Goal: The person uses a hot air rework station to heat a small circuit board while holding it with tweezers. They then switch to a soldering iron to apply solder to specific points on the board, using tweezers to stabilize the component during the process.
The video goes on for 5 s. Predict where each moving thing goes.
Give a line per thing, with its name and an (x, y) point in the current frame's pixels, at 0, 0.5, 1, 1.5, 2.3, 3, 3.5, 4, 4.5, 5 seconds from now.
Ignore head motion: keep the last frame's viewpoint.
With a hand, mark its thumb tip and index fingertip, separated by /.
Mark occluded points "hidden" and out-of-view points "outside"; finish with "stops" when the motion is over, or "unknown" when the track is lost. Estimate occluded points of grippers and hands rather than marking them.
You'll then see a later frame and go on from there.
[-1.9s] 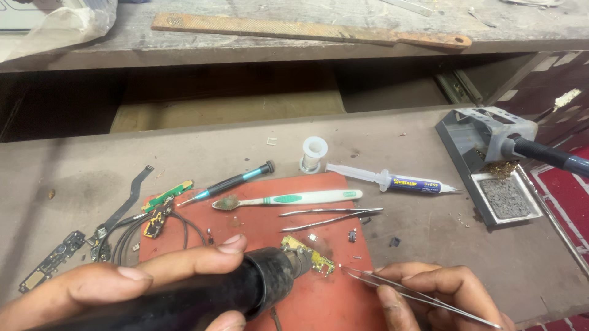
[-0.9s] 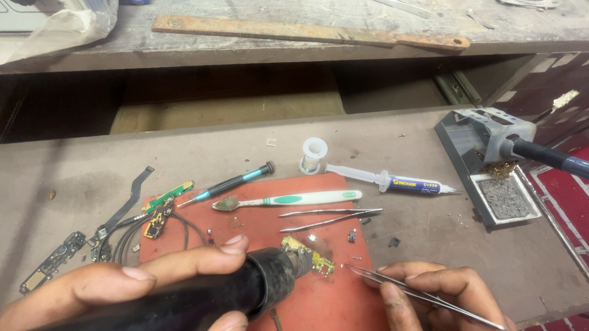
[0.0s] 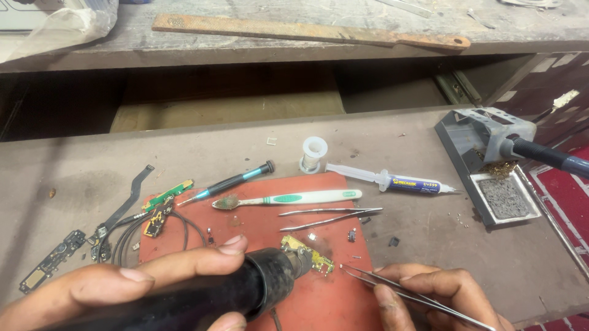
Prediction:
metal tweezers: (417, 299) (414, 299) (391, 299) (365, 299) (365, 299) (365, 299) (367, 300) (370, 299) (387, 301) (432, 294)
left hand: (124, 273)/(209, 262) (124, 273)/(218, 263) (127, 271)/(200, 258) (140, 304)/(148, 284) (116, 280)/(178, 262) (113, 305)/(139, 278) (110, 303)/(141, 282) (120, 272)/(204, 259) (128, 305)/(143, 280) (132, 305)/(164, 271)
right hand: (391, 277)/(412, 282) (395, 282)/(417, 291) (378, 286)/(403, 304) (355, 291)/(384, 307) (357, 291)/(386, 305) (358, 293)/(385, 305) (359, 291)/(383, 303) (377, 294)/(407, 303) (387, 304)/(414, 305) (397, 287)/(427, 274)

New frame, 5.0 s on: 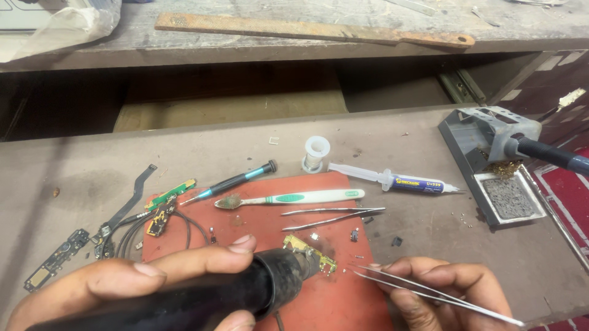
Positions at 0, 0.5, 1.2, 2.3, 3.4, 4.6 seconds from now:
metal tweezers: (436, 295) (426, 279) (422, 283) (425, 294) (429, 290) (424, 299)
left hand: (135, 304)/(167, 270) (165, 318)/(163, 275) (172, 311)/(167, 275) (156, 311)/(156, 279) (133, 279)/(177, 263) (165, 330)/(156, 276)
right hand: (401, 287)/(432, 275) (396, 277)/(419, 269) (393, 275)/(412, 265) (392, 285)/(414, 275) (397, 283)/(417, 275) (388, 286)/(417, 277)

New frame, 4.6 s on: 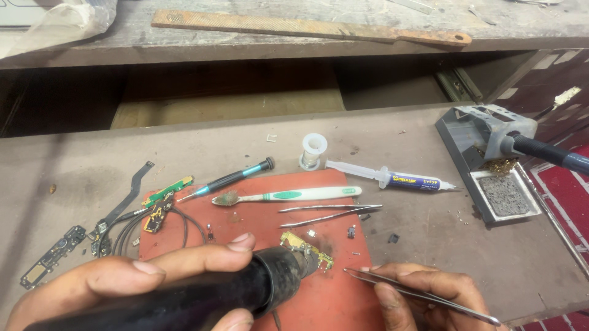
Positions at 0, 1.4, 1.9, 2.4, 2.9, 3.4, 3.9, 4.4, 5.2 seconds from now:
black hot air gun: (189, 296) (170, 296) stops
metal tweezers: (421, 295) (397, 287) (396, 280) stops
tiny silver electronic component: (345, 269) (321, 263) (320, 264) (319, 264) (319, 263) hidden hidden hidden hidden
left hand: (162, 328)/(154, 273) (206, 310)/(153, 261) (209, 309)/(157, 257) (216, 305)/(162, 258) (212, 311)/(159, 259) stops
right hand: (386, 283)/(414, 274) (372, 282)/(391, 282) (372, 279)/(388, 279) (371, 279)/(386, 278) (369, 278)/(385, 275) stops

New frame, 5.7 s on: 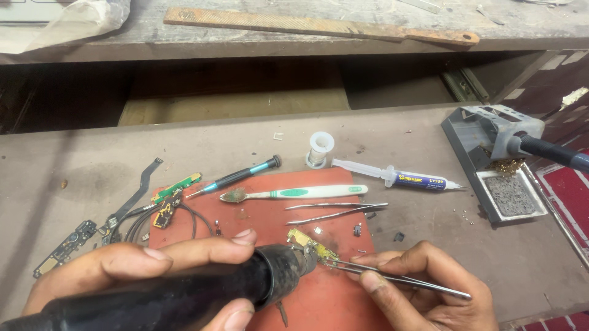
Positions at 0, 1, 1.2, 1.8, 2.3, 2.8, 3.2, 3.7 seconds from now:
left hand: (229, 301)/(177, 251) (232, 301)/(176, 253) (233, 301)/(176, 253) (238, 310)/(178, 255) (244, 305)/(178, 255) unknown

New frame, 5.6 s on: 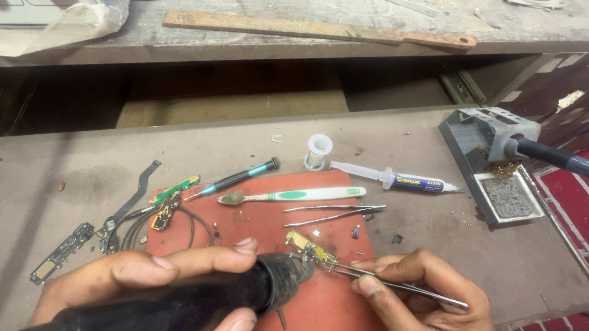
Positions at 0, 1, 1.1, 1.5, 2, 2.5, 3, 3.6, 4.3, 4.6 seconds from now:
black hot air gun: (184, 299) (164, 295) (151, 293) (140, 290) (137, 290) (134, 289) (138, 289) (137, 293) (117, 297) (125, 307)
left hand: (227, 311)/(180, 260) (207, 320)/(156, 256) (177, 307)/(160, 233) (104, 265)/(189, 253) (179, 299)/(170, 266) (158, 293)/(169, 257) (139, 281)/(180, 252) (88, 275)/(164, 247) (189, 295)/(128, 250) (192, 291)/(132, 258)

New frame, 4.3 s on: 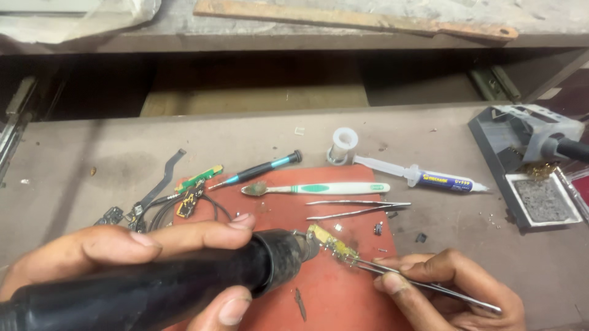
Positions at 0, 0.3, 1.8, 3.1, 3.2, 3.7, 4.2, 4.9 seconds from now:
left hand: (225, 285)/(172, 239) (226, 282)/(172, 247) (229, 280)/(178, 253) (229, 278)/(166, 243) (229, 275)/(169, 241) (227, 279)/(173, 245) (232, 280)/(172, 245) (229, 286)/(168, 239)

